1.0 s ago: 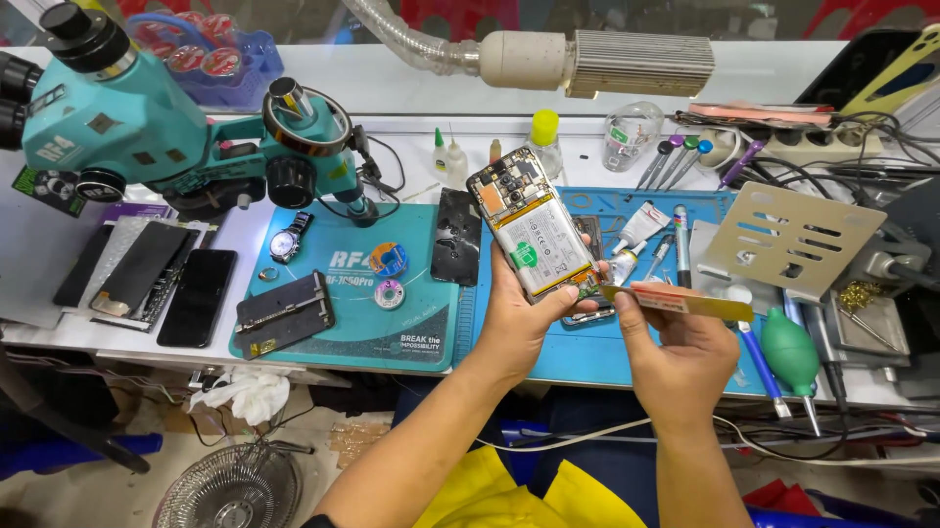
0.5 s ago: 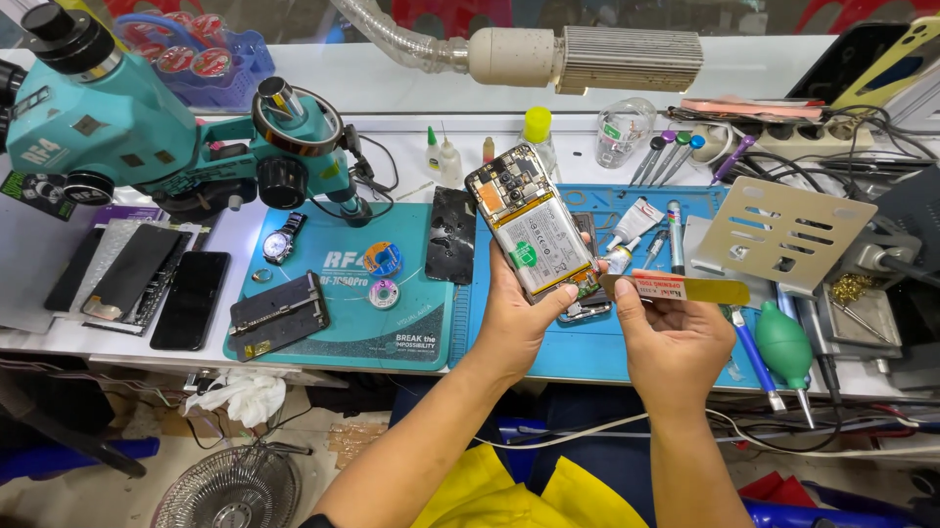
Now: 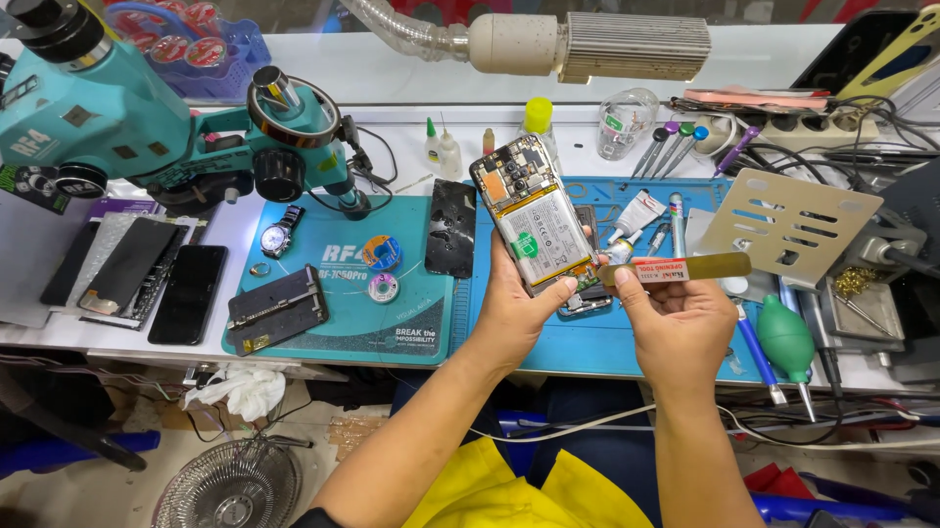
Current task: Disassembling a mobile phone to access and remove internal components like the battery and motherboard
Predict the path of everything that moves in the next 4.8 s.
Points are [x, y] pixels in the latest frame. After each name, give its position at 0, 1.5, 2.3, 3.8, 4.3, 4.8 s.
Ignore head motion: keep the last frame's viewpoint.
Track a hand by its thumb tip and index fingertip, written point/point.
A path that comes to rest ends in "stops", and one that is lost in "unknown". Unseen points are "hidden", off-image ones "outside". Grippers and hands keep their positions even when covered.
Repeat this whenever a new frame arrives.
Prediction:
opened phone with exposed battery: [535, 217] [545, 247] [573, 271] [589, 257] [584, 284] [576, 275]
flat metal pry tool with red label: [676, 268] [654, 280] hidden [652, 286] stops
left hand: [580, 280]/[543, 211] [549, 281]/[542, 234] [554, 279]/[570, 258] [564, 302]/[578, 277] [568, 295]/[586, 268] [558, 286]/[570, 257]
right hand: [622, 272]/[639, 267] [650, 300]/[648, 288] [599, 285]/[591, 282] [746, 323]/[617, 346] [746, 289]/[674, 328] [621, 302]/[616, 292]

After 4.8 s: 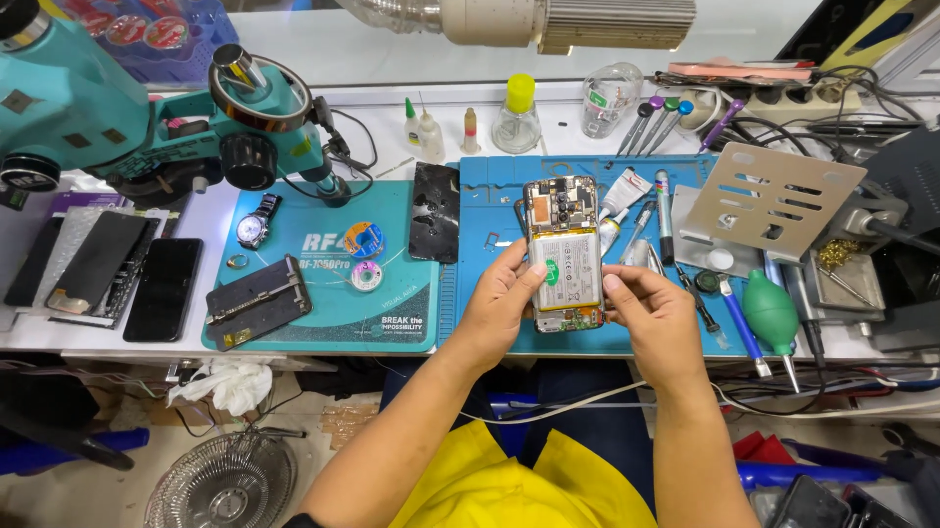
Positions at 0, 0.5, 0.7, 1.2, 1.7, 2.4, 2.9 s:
opened phone with exposed battery: [564, 254] [540, 241] [462, 214] [499, 229] [511, 225] [522, 234] [523, 233]
left hand: [546, 266]/[557, 236] [526, 254]/[527, 218] [460, 220]/[445, 181] [490, 244]/[485, 199] [515, 271]/[491, 200] [518, 269]/[499, 203] [517, 270]/[497, 205]
right hand: [609, 279]/[604, 270] [596, 282]/[591, 268] [619, 277]/[617, 265] [608, 294]/[604, 282] [607, 307]/[602, 296] stops

